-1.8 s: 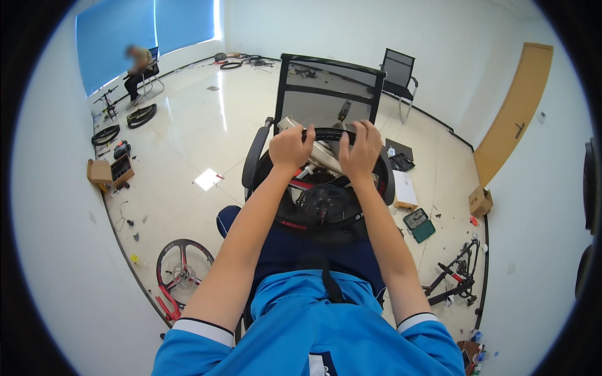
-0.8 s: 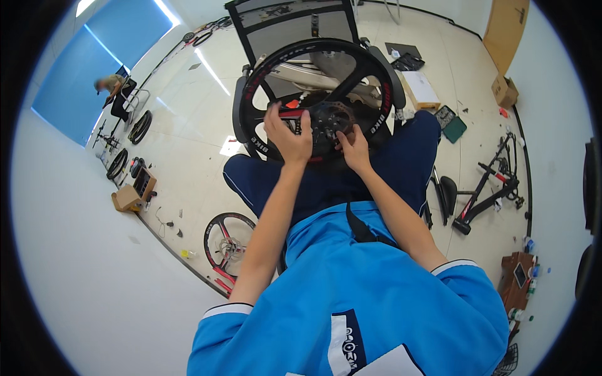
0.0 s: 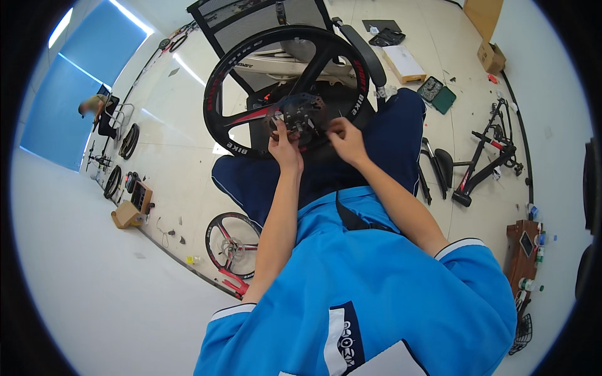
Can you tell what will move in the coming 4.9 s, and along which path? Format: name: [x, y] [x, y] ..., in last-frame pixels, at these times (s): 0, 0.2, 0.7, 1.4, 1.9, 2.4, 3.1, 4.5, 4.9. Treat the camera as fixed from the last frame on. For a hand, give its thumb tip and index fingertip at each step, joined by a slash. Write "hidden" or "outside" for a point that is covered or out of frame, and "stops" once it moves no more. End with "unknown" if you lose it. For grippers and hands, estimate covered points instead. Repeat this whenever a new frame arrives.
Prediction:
black and red bicycle wheel with brake disc: [290, 98] [288, 96] [286, 93] [300, 110] [311, 115] stops
small metal hex key: [340, 115] hidden hidden hidden hidden hidden [318, 109] [319, 98] [317, 112]
left hand: [277, 122]/[285, 132] [277, 115]/[284, 125] [276, 97]/[284, 106] [287, 123]/[290, 124] [308, 141]/[316, 146] [308, 141]/[319, 146] [311, 141]/[322, 147] stops
right hand: [330, 134]/[332, 126] [352, 140]/[352, 132] [352, 136]/[356, 137] [362, 124]/[364, 127] [332, 136]/[343, 137] [340, 138]/[344, 140] [320, 110]/[323, 111] [323, 101]/[323, 103] [316, 114]/[318, 116]

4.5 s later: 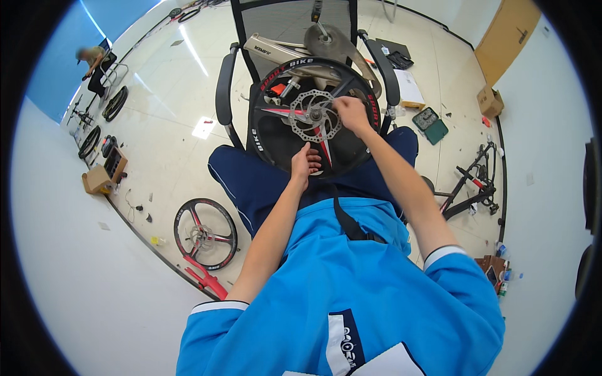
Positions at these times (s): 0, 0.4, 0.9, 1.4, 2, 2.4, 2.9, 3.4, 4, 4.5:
small metal hex key: [329, 102] [324, 115] [324, 112] [325, 112] [324, 111] [325, 117] [323, 119] [327, 114] hidden hidden
right hand: [333, 105]/[332, 107] [323, 117]/[324, 119] [321, 121]/[322, 124] [323, 124]/[323, 123] [323, 124]/[325, 121] [325, 124]/[329, 122] [325, 119]/[326, 121] [328, 118]/[330, 120] [321, 125]/[322, 126] [320, 127]/[322, 126]

